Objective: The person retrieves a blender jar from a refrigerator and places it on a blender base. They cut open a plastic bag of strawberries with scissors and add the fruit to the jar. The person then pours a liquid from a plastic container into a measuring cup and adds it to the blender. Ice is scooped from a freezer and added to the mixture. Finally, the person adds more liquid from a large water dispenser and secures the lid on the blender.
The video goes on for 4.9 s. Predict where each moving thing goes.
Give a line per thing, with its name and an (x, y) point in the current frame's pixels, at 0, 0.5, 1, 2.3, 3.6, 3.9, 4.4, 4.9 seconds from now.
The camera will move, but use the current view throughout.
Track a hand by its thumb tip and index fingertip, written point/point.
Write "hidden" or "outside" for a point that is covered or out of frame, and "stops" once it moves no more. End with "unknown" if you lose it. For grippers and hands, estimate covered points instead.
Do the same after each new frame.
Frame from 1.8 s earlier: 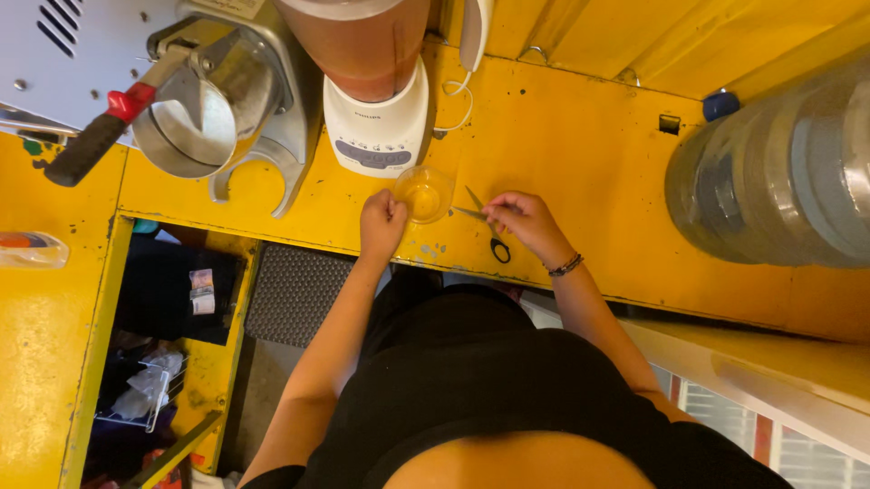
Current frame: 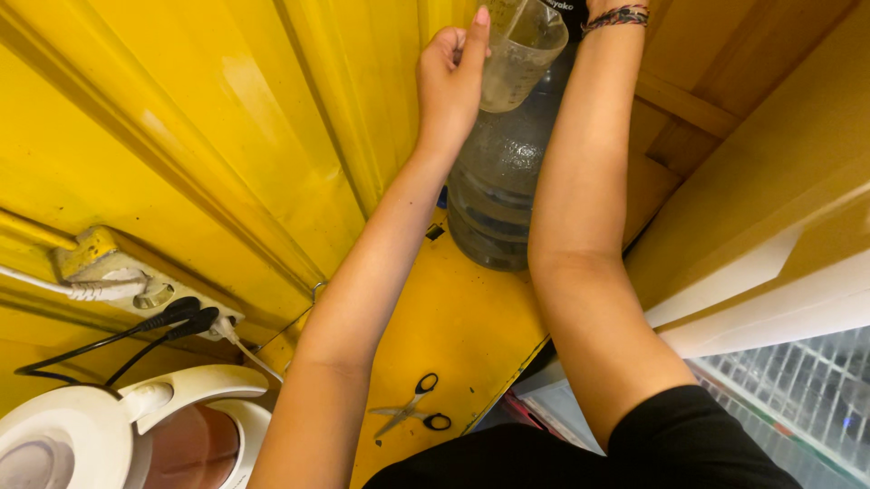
clear plastic measuring cup: (517, 54) (510, 59) (227, 311) outside outside outside outside (346, 468)
white blender lid: (57, 446) (57, 446) (57, 446) (21, 476) outside outside stops
left hand: (481, 19)/(483, 57) (470, 33)/(476, 66) (144, 298)/(181, 332) outside outside outside outside outside

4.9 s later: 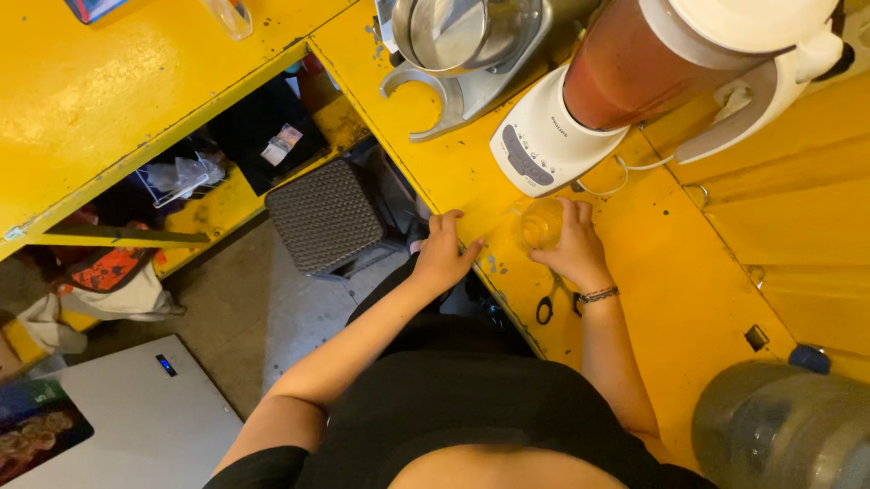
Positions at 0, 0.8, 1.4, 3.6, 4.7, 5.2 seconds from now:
left hand: (480, 245)/(459, 212) (449, 214)/(417, 184) (244, 102)/(214, 90) outside/(208, 20) outside outside
right hand: (531, 255)/(559, 198) (501, 247)/(524, 215) (244, 56)/outside outside outside outside

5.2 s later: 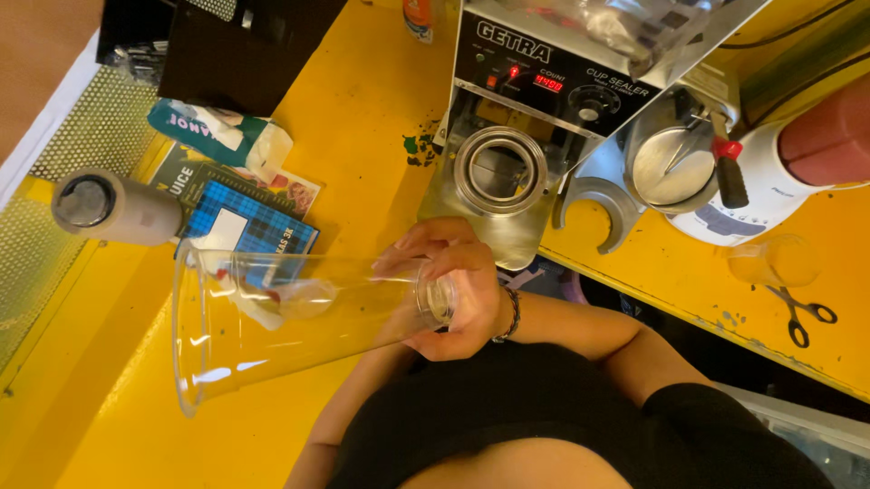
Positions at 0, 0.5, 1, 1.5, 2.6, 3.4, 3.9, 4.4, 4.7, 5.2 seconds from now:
tall clear plastic cup: (306, 315) (293, 344) (270, 380) (274, 308) (290, 314) (504, 315) (678, 309) (726, 259) (725, 252) (719, 250)
wrapped black straw: hidden hidden hidden hidden (18, 25) (582, 269) (832, 287) (747, 275) (752, 284) (760, 297)
left hand: (401, 297)/(386, 264) (384, 329)/(289, 247) (342, 361)/(289, 306) (321, 372)/(247, 299) (334, 366)/(261, 304) (486, 344)/(472, 264) (650, 344)/(656, 266) (705, 282)/(700, 238) (705, 275)/(694, 232) (674, 269)/(690, 227)
right hand: (409, 335)/(428, 272) (382, 293)/(355, 242) (202, 170)/(179, 143) (167, 94)/(175, 86) outside (511, 298)/(504, 226) (737, 347)/(753, 256) (729, 286)/(727, 280) (692, 280)/(699, 257) (794, 223)/(863, 169)

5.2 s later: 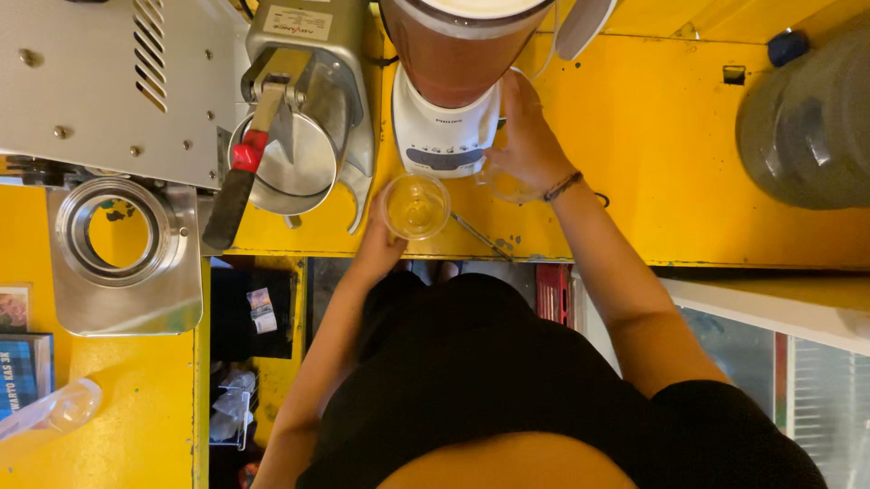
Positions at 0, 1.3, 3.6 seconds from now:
left hand: (404, 233)/(394, 186) (420, 156)/(394, 81) (412, 161)/(397, 92)

